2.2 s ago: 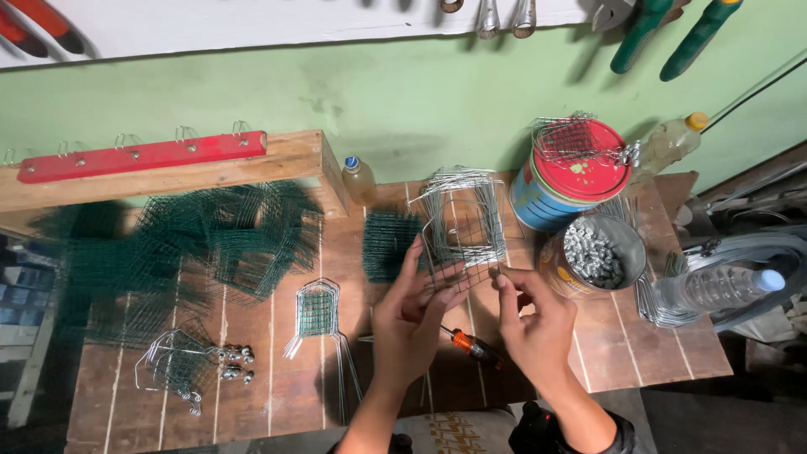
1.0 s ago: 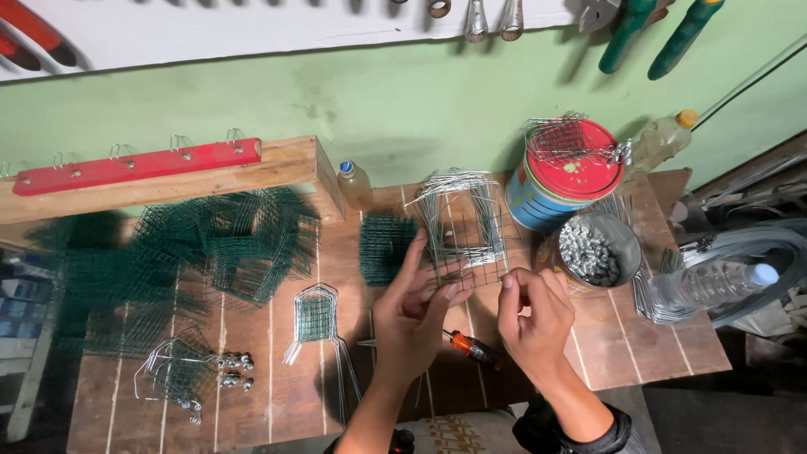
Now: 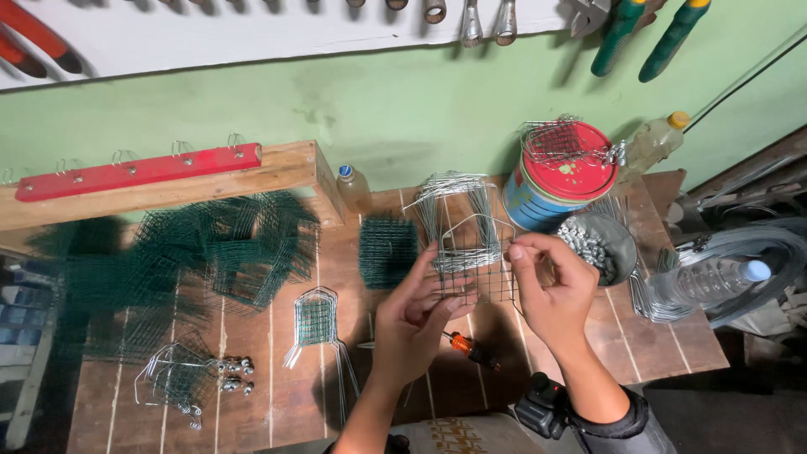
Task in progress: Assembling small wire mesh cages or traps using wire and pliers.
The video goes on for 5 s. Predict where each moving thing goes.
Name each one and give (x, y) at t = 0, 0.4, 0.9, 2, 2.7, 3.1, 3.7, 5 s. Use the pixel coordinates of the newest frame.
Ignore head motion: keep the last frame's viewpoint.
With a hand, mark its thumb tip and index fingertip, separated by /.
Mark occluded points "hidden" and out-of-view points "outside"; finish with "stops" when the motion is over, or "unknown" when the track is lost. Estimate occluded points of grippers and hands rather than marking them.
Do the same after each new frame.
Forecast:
bent silver wire frame: (478, 256) (476, 259) (476, 261) (474, 264) (467, 266) (468, 266) (473, 268) (493, 246)
left hand: (451, 300)/(433, 245) (448, 303)/(434, 247) (448, 304)/(436, 248) (448, 308)/(441, 255) (441, 307)/(433, 255) (443, 308)/(434, 254) (446, 311)/(437, 257) (433, 294)/(442, 290)
right hand: (517, 248)/(520, 242) (514, 251)/(513, 247) (515, 250)/(515, 247) (514, 255)/(515, 256) (516, 258)/(506, 257) (512, 260)/(502, 255) (507, 255)/(505, 259) (532, 241)/(528, 244)

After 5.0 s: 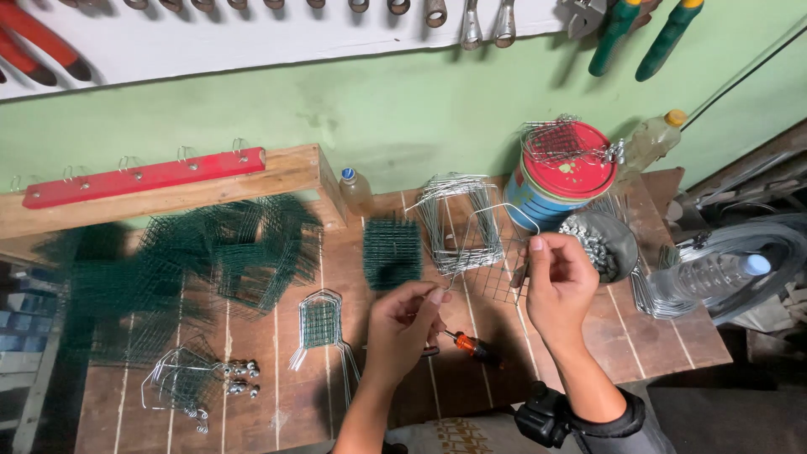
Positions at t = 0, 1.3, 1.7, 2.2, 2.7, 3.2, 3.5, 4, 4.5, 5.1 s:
green wire mesh square: (488, 264) (472, 269) (467, 273) (465, 277) (468, 282) (469, 286) (469, 291) stops
bent silver wire frame: (496, 248) (483, 257) (479, 262) (477, 264) (479, 267) (480, 271) (481, 274) (481, 277) (483, 280) (475, 277)
left hand: (437, 297)/(445, 293) (423, 289)/(424, 284) (418, 289)/(417, 284) (414, 289)/(414, 278) (407, 293)/(412, 281) (413, 297)/(419, 288) (422, 296)/(426, 301) (429, 304)/(432, 306) (426, 309)/(429, 313) (426, 300)/(421, 297)
right hand: (535, 242)/(531, 246) (524, 248)/(519, 256) (525, 254)/(509, 258) (521, 258)/(505, 264) (526, 267)/(509, 270) (528, 269)/(510, 271) (526, 270)/(510, 271) (520, 268)/(506, 271) (527, 268)/(513, 272) (517, 269)/(502, 273)

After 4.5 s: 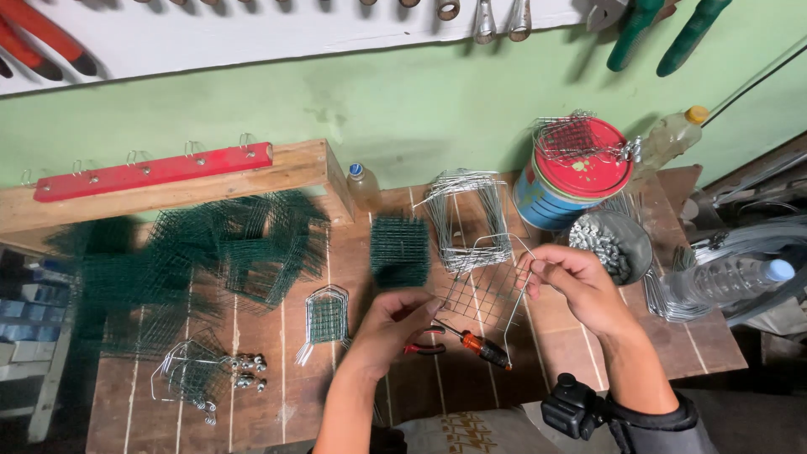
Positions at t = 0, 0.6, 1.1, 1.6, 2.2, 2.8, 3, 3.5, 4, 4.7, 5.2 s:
green wire mesh square: (482, 294) (476, 292) (459, 292) (467, 311) (467, 310) (447, 331) (446, 333) (449, 335) (440, 331) (435, 318) (424, 293)
bent silver wire frame: (494, 277) (486, 275) (466, 277) (464, 311) (454, 309) (434, 328) (433, 329) (437, 331) (429, 327) (425, 314) (417, 286)
left hand: (436, 307)/(439, 311) (435, 298)/(430, 295) (414, 287)/(411, 284) (416, 309)/(419, 301) (424, 323)/(419, 307) (443, 306)/(444, 304) (444, 307)/(446, 306) (448, 310)/(451, 308) (444, 309)/(442, 309) (434, 299)/(436, 287) (436, 308)/(426, 273)
right hand: (540, 266)/(525, 270) (529, 268)/(514, 271) (513, 272)/(500, 277) (497, 282)/(488, 255) (492, 274)/(488, 268) (468, 297)/(470, 291) (467, 300)/(468, 297) (473, 299)/(474, 304) (462, 313)/(462, 312) (459, 287)/(463, 290) (478, 276)/(475, 281)

